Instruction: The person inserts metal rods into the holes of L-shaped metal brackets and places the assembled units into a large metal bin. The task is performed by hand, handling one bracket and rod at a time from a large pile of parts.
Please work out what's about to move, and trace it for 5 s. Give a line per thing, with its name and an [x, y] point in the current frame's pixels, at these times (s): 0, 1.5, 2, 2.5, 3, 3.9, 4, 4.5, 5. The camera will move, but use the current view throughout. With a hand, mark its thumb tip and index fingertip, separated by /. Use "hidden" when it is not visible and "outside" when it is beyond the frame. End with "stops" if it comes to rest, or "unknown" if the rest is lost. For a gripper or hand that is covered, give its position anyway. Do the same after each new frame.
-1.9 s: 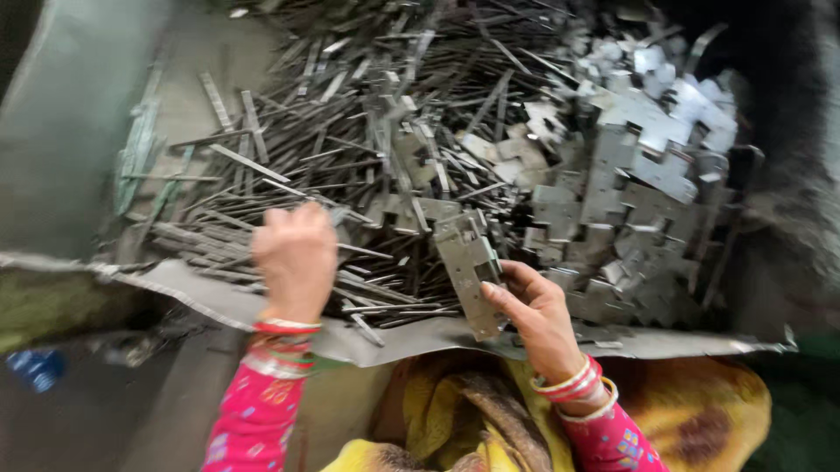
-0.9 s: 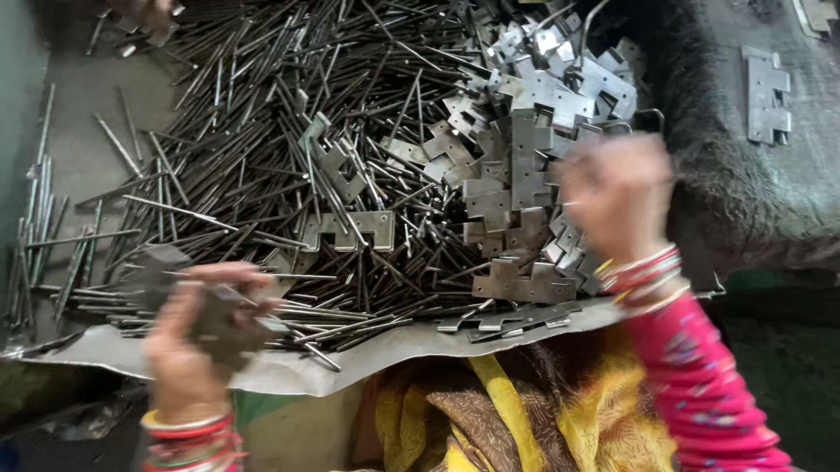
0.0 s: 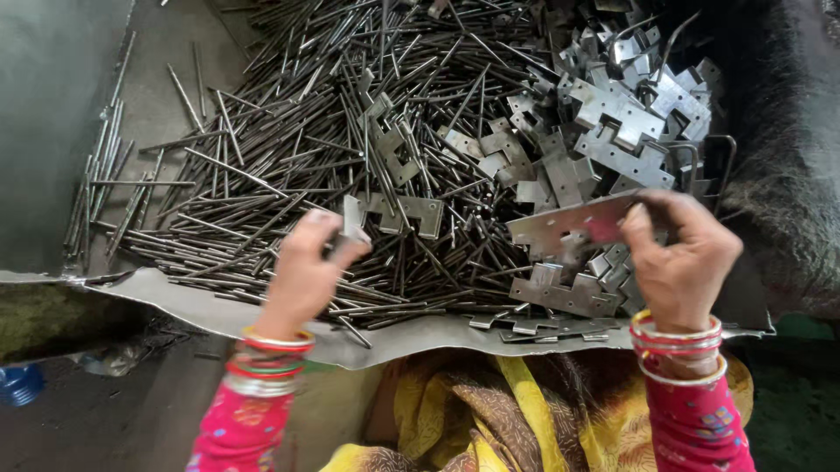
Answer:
notched steel hinge leaf: [350, 226] [467, 293] outside outside outside outside outside hidden hidden
notched steel hinge leaf: [577, 223] [488, 286] outside outside outside hidden hidden hidden hidden
notched steel hinge leaf: hidden [338, 245] [360, 218] [440, 350] [246, 224] [358, 228] [360, 258] [404, 284] [486, 269]
notched steel hinge leaf: hidden hidden hidden hidden [588, 188] [619, 174] [594, 198] [426, 277] [508, 261]
left hand: [353, 242]/[350, 233] [331, 243]/[308, 234] [313, 234]/[311, 228] [411, 361]/[409, 338] [266, 233]/[275, 201] [382, 233]/[399, 236] [374, 223]/[395, 225] [399, 247]/[434, 240] [408, 218]/[420, 188]
right hand: [631, 212]/[635, 202] [495, 301]/[488, 281] outside [758, 171]/[770, 166] [583, 212]/[606, 195] [600, 197]/[600, 195] [575, 207]/[576, 204] [455, 279]/[457, 260] [503, 285]/[499, 269]

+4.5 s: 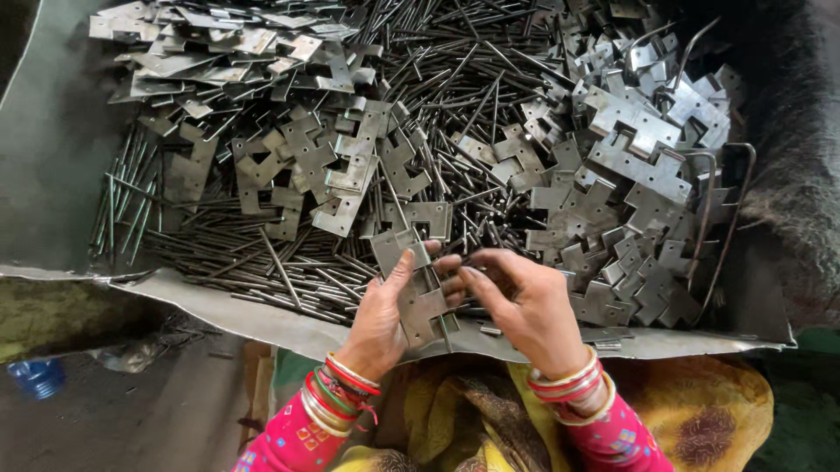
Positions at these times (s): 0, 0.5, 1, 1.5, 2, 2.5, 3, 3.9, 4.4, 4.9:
notched steel hinge leaf: [409, 288] [491, 274] [520, 270] outside outside hidden hidden hidden hidden hidden
notched steel hinge leaf: [430, 282] [512, 266] [544, 265] outside outside hidden hidden hidden hidden hidden
notched steel hinge leaf: [420, 216] [426, 218] [429, 229] [296, 234] [358, 268] [395, 235] [330, 220] [399, 284] [492, 274] outside
notched steel hinge leaf: hidden hidden hidden hidden hidden hidden [508, 255] [416, 272] [512, 265] outside
left hand: [405, 252]/[440, 246] [415, 225]/[426, 195] [433, 235]/[429, 210] [274, 195]/[288, 198] [362, 243]/[392, 256] [402, 250]/[392, 234] [359, 228]/[364, 221] [360, 238]/[421, 238] [423, 229]/[407, 178] [414, 222]/[414, 189]
right hand: [460, 284]/[462, 265] [509, 290]/[504, 274] [523, 286]/[519, 270] outside [656, 178]/[670, 171] [545, 210]/[554, 166] [518, 259]/[527, 244] [443, 303]/[450, 276] [505, 290]/[501, 274] outside

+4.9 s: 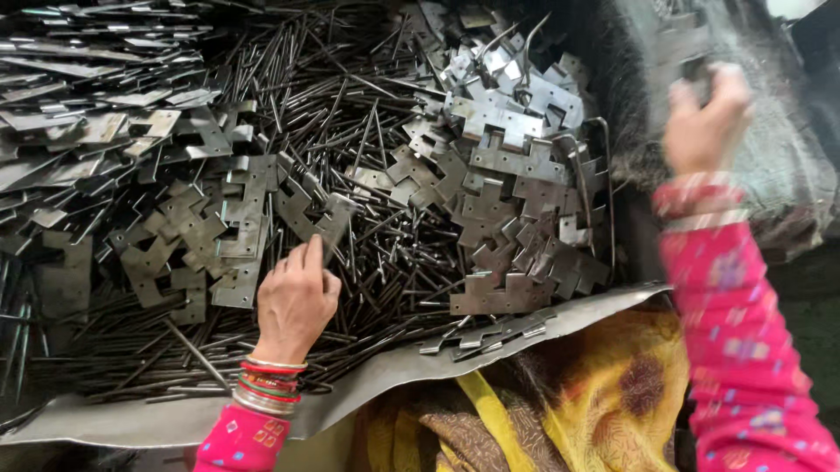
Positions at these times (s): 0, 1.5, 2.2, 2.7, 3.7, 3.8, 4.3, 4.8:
notched steel hinge leaf: [331, 226] [309, 290] [310, 328] [354, 327] [695, 87] [694, 86] [694, 86] hidden
notched steel hinge leaf: hidden [467, 264] [330, 275] [360, 303] [711, 82] [711, 87] [711, 87] hidden
notched steel hinge leaf: [241, 269] [241, 269] [241, 269] [241, 269] [267, 336] [276, 327] [111, 350] [318, 247]
notched steel hinge leaf: hidden hidden hidden hidden [481, 143] [481, 143] [464, 152] [422, 175]
left hand: [323, 268]/[313, 235] [283, 304]/[297, 287] [274, 293]/[320, 286] [321, 282]/[331, 270] [233, 353]/[231, 335] [238, 344]/[246, 328] [124, 372]/[119, 327] [332, 264]/[313, 265]
right hand: [680, 96]/[698, 78] [501, 225]/[523, 212] [378, 330]/[379, 304] [382, 329]/[374, 311] [730, 94]/[762, 79] [695, 99]/[723, 79] [486, 141]/[505, 137] [426, 250]/[408, 232]

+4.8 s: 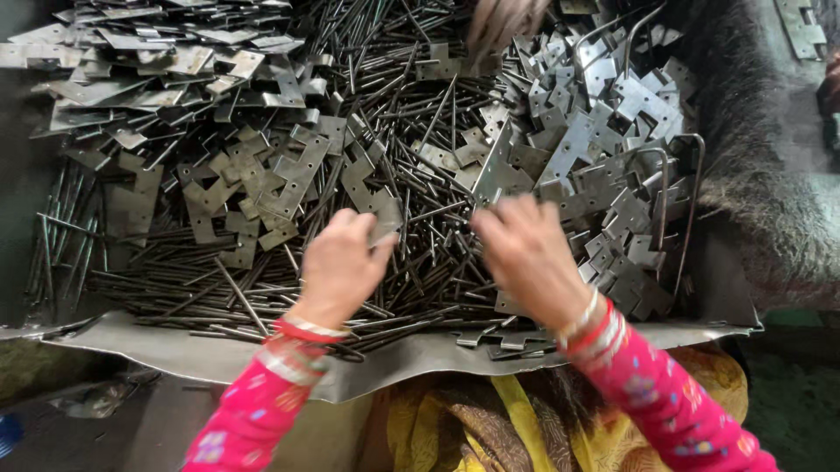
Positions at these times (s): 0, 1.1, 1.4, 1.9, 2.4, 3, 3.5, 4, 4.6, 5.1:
notched steel hinge leaf: [382, 220] [383, 273] [394, 288] [461, 283] [773, 126] [836, 123] [836, 123] [836, 123] hidden hidden
notched steel hinge leaf: [495, 167] [408, 291] [414, 263] [482, 271] [804, 121] outside outside outside hidden hidden
notched steel hinge leaf: [361, 181] [361, 181] [361, 181] [371, 181] [266, 264] [286, 283] [410, 210] [339, 202] [382, 279] [448, 291]
notched steel hinge leaf: hidden hidden hidden hidden hidden hidden [533, 164] [540, 228] [402, 268] [468, 277]
left hand: [390, 239]/[371, 236] [367, 245]/[411, 242] [383, 252]/[414, 236] [394, 215]/[375, 197] [222, 224]/[251, 237] [274, 251]/[321, 267] [415, 222]/[406, 211] [373, 205]/[391, 196] [361, 237]/[402, 231] [339, 196]/[309, 169]
right hand: [491, 244]/[478, 222] [414, 275]/[421, 259] [427, 294]/[419, 266] [494, 284]/[486, 274] [813, 145]/[813, 145] [589, 152]/[609, 139] [522, 171]/[533, 165] [572, 232]/[580, 219] [420, 339]/[429, 297] [466, 304]/[461, 279]

